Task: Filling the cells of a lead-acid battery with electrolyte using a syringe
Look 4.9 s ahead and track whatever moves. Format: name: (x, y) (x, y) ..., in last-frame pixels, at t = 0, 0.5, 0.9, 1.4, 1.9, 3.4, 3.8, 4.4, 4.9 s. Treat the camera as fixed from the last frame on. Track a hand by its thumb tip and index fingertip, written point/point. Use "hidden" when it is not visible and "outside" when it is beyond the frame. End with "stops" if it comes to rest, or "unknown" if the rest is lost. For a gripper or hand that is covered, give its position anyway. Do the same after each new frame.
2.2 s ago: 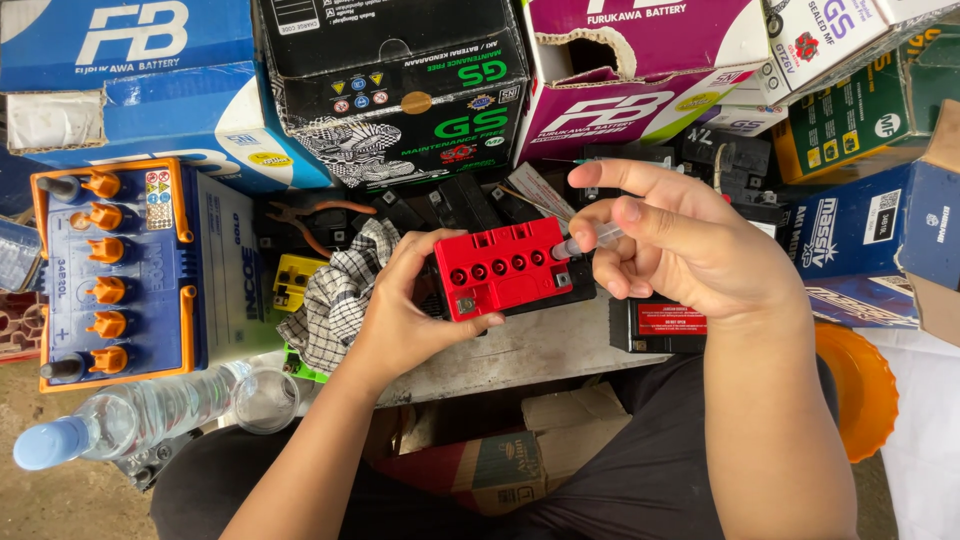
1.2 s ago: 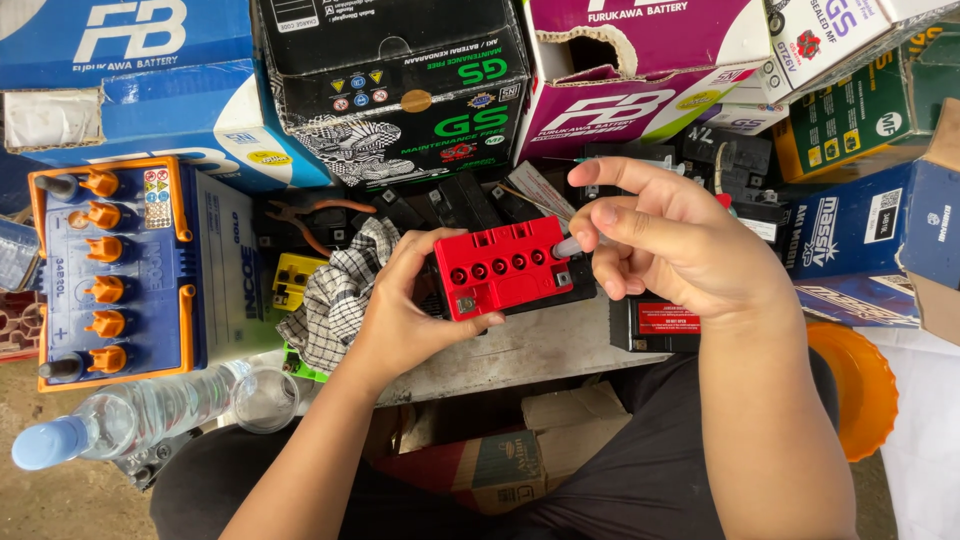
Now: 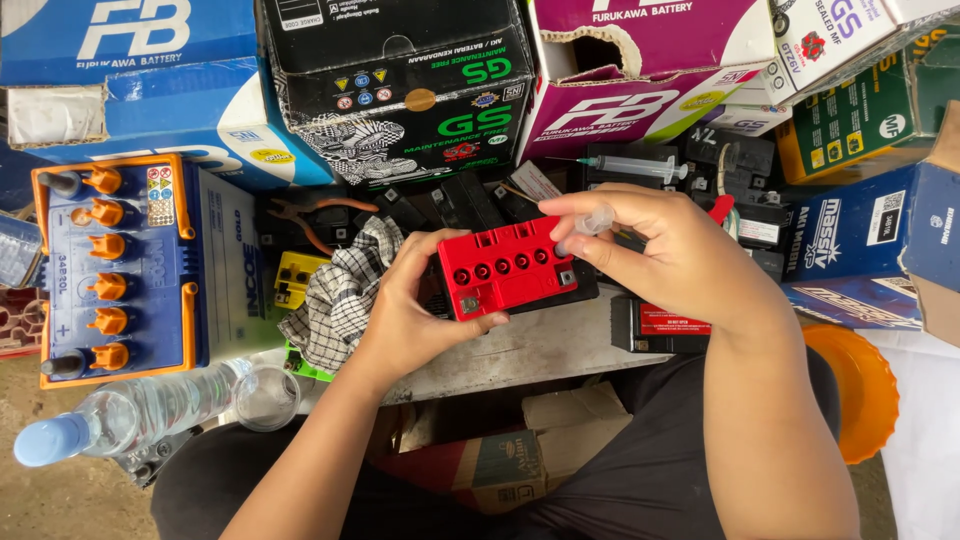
clear needleless syringe: (586, 229) (605, 200) (596, 200) (599, 212) (593, 193) (737, 261) (812, 317) (947, 437) (929, 441)
left hand: (503, 320)/(470, 239) (500, 320)/(466, 244) (507, 329)/(476, 248) (503, 328)/(471, 251) (503, 328)/(472, 250) (589, 413)/(585, 398) (813, 454)/(837, 444) (925, 464)/(936, 471) (892, 467)/(895, 458)
right hand: (574, 241)/(542, 208) (597, 203)/(585, 167) (597, 178)/(592, 164) (605, 175)/(588, 174) (594, 181)/(593, 125) (750, 278)/(785, 231) (825, 337)/(840, 311) (939, 453)/(929, 467) (872, 468)/(939, 454)

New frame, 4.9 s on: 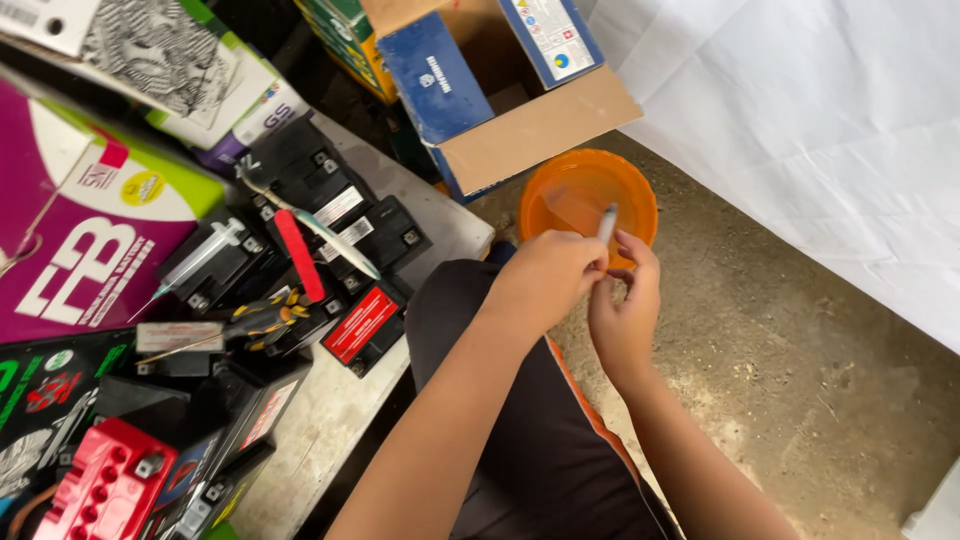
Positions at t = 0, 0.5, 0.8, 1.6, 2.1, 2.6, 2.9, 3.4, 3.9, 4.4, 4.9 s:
clear needleless syringe: (606, 229) (583, 233) (587, 232) (581, 225) (581, 223) (577, 229) stops
left hand: (596, 278)/(584, 275) (569, 258)/(567, 266) (577, 268)/(574, 261) (569, 272)/(570, 259) (571, 270)/(573, 252) (564, 271)/(567, 256) (564, 269)/(567, 257) (562, 272)/(565, 260) (563, 276)/(564, 268) (566, 278)/(563, 281) (565, 282)/(561, 287)
right hand: (607, 278)/(622, 231) (578, 257)/(580, 248) (581, 251)/(582, 241) (582, 242)/(573, 234) (582, 242)/(575, 238) (578, 240)/(573, 239) (584, 242)/(573, 242) (590, 243)/(573, 239) (587, 241)/(573, 240) (577, 240)/(574, 242) (576, 241)/(573, 242)

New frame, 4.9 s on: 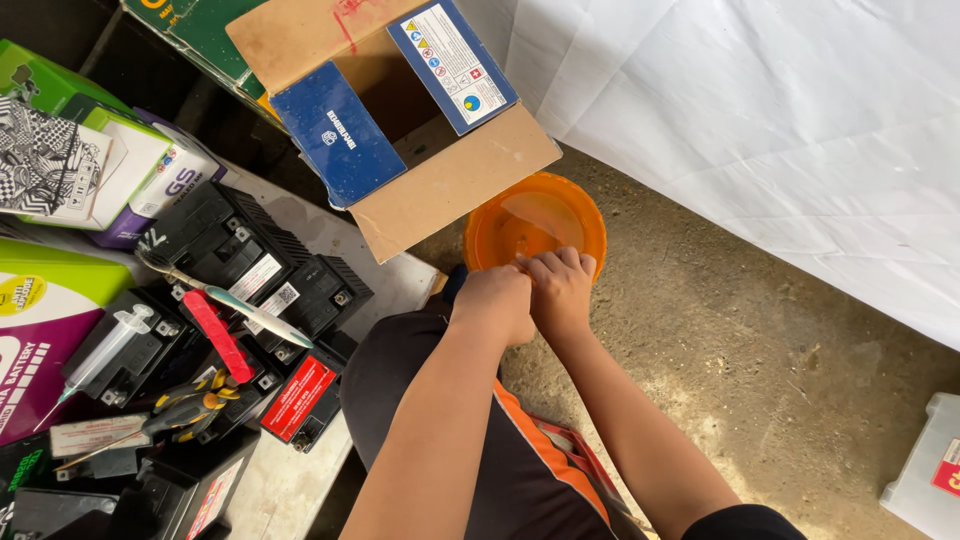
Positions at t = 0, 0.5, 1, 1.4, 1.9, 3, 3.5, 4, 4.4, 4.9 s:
clear needleless syringe: (521, 260) (519, 258) (534, 272) (527, 312) (368, 446) outside outside outside outside outside
left hand: (514, 313)/(512, 317) (515, 314)/(514, 316) (508, 287)/(511, 271) (531, 293)/(530, 283) (352, 458)/(348, 445) outside outside outside outside outside
right hand: (526, 264)/(522, 265) (524, 262)/(524, 267) (538, 275)/(536, 272) (517, 310)/(532, 319) (397, 458)/(413, 446) outside outside outside outside outside

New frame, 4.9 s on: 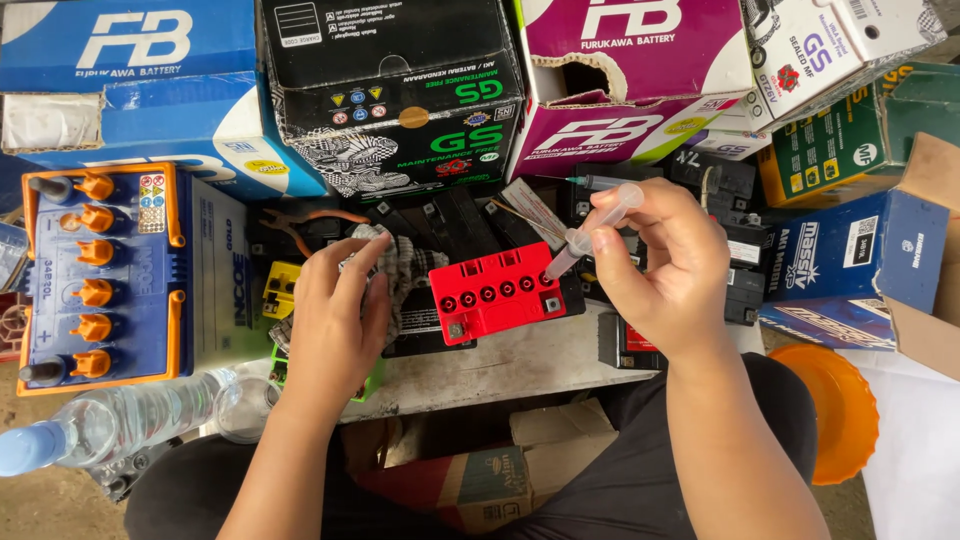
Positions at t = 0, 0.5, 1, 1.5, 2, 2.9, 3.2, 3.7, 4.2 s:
small red-topped battery: (497, 293) (499, 295) (498, 295) (497, 296) (497, 297) (498, 297) (498, 296) (479, 284) (481, 293)
clear needleless syringe: (593, 233) (591, 236) (576, 241) (579, 245) (583, 249) (575, 265) (565, 254) (569, 239) (593, 250)
black and white checkered cloth: (375, 285) (338, 302) stops
left hand: (378, 279)/(385, 238) (491, 355)/(437, 242) (486, 350)/(451, 251) (482, 349)/(448, 251) (483, 348)/(447, 250) (484, 347)/(449, 250) (492, 355)/(454, 247) (472, 337)/(435, 249) (471, 346)/(440, 248)
right hand: (602, 229)/(605, 206) (601, 230)/(602, 209) (585, 238)/(580, 215) (588, 258)/(588, 232) (593, 258)/(586, 244) (583, 277)/(571, 256) (570, 271)/(572, 203) (553, 263)/(603, 195) (566, 275)/(656, 206)

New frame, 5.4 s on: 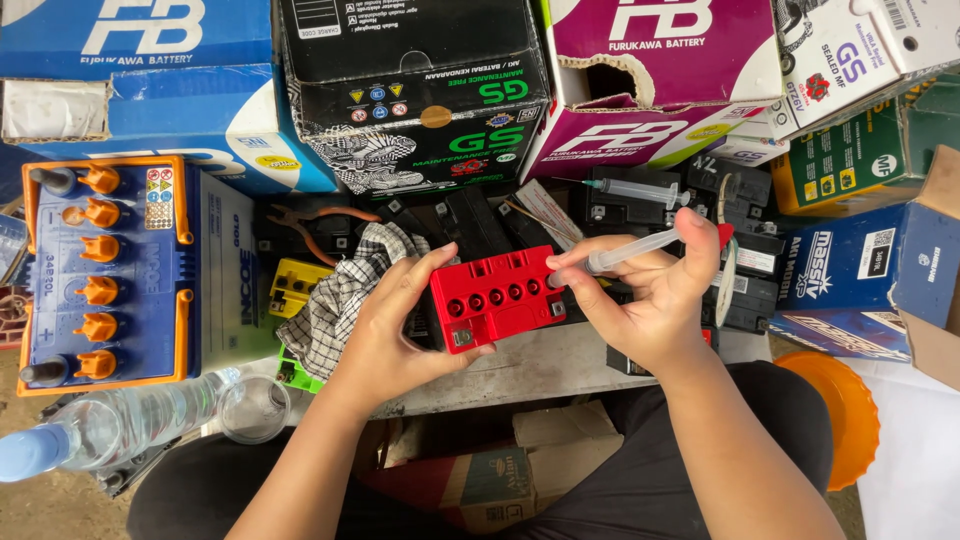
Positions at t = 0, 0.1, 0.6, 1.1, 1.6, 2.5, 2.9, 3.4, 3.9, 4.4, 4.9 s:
clear needleless syringe: (618, 256) (618, 256) (615, 258) (607, 257) (605, 261) (600, 265) (601, 263) (600, 264) stops
right hand: (575, 278)/(669, 220) (575, 277)/(667, 219) (574, 275)/(664, 226) (565, 278)/(662, 208) (570, 277)/(645, 229) (568, 265)/(631, 230) (578, 261)/(637, 224) (567, 257)/(642, 228) (574, 278)/(639, 238) stops

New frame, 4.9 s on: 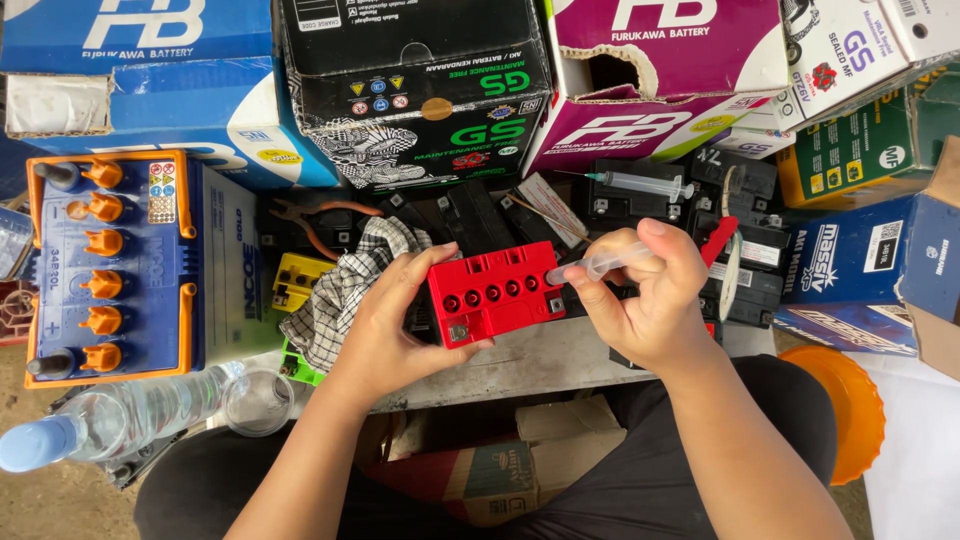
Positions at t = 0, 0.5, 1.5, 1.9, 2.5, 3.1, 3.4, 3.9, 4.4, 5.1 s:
clear needleless syringe: (598, 264) (593, 266) (591, 267) (587, 267) (583, 265) (584, 266) (583, 263) (582, 266) stops
right hand: (576, 276)/(638, 235) (571, 264)/(624, 218) (573, 268)/(622, 224) (568, 263)/(608, 224) (559, 277)/(606, 224) (562, 263)/(599, 214) (567, 267)/(599, 217) (569, 270)/(601, 221) (564, 266)/(586, 227) (564, 264)/(576, 234)

